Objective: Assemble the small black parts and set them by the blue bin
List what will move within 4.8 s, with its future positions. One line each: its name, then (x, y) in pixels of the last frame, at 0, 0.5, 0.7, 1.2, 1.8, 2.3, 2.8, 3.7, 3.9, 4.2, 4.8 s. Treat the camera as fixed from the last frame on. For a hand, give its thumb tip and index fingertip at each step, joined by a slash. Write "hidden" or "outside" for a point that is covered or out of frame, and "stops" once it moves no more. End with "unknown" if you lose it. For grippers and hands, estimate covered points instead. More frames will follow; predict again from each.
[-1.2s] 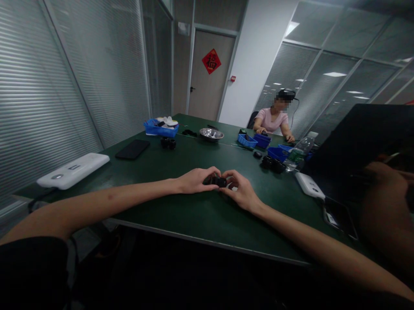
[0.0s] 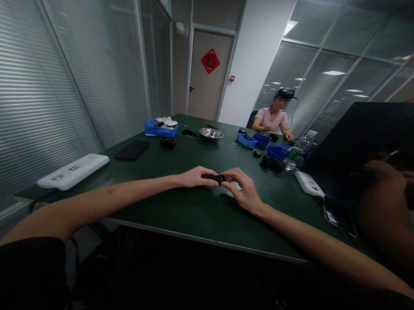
small black plastic part: (214, 178) (214, 177) (214, 177) (215, 177) (215, 178) (215, 178) (214, 178) (214, 178) (215, 178) (217, 188) (218, 194)
small black ring-shaped part: (221, 179) (221, 179) (222, 179) (221, 178) (222, 180) (222, 180) (222, 180) (222, 179) (222, 180) (225, 191) (225, 197)
left hand: (218, 185)/(221, 182) (218, 185)/(220, 183) (219, 184)/(221, 182) (218, 185)/(221, 182) (218, 185)/(221, 182) (218, 186)/(221, 182) (218, 186)/(221, 182) (218, 185)/(221, 181) (217, 186)/(222, 180) (219, 196)/(229, 189) (217, 202)/(228, 197)
right hand: (225, 182)/(222, 177) (225, 182)/(223, 176) (225, 183)/(222, 175) (225, 181)/(223, 175) (225, 184)/(221, 176) (225, 184)/(221, 176) (224, 183)/(222, 176) (225, 184)/(222, 176) (225, 185)/(223, 174) (227, 175)/(219, 179) (222, 180)/(218, 184)

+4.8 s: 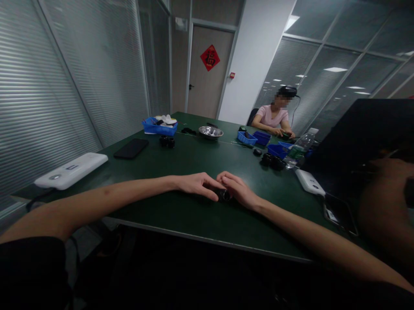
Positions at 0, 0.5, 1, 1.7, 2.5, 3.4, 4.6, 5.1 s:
small black plastic part: (219, 193) (217, 179) stops
small black ring-shaped part: (226, 195) (223, 180) stops
left hand: (217, 201)/(228, 195) (218, 185)/(226, 180) (217, 186)/(224, 180) (217, 185)/(224, 178) (218, 184)/(224, 177) (217, 182)/(223, 174) stops
right hand: (223, 178)/(219, 183) (227, 176)/(225, 176) (224, 185)/(221, 176) stops

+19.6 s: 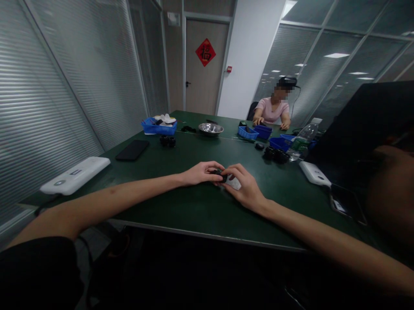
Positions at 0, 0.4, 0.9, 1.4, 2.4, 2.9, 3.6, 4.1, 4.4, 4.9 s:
left hand: (222, 180)/(225, 171) (222, 180)/(225, 171) (222, 180)/(225, 171) (222, 181)/(225, 172) (221, 180)/(225, 170) (223, 179)/(226, 172) (218, 174)/(219, 166) (215, 182)/(216, 165) (211, 181)/(213, 164) (211, 181)/(213, 164)
right hand: (223, 184)/(223, 176) (223, 184)/(222, 175) (222, 184)/(223, 174) (223, 184)/(223, 175) (223, 184)/(223, 173) (223, 184)/(222, 176) (230, 181)/(231, 172) (225, 187)/(227, 167) stops

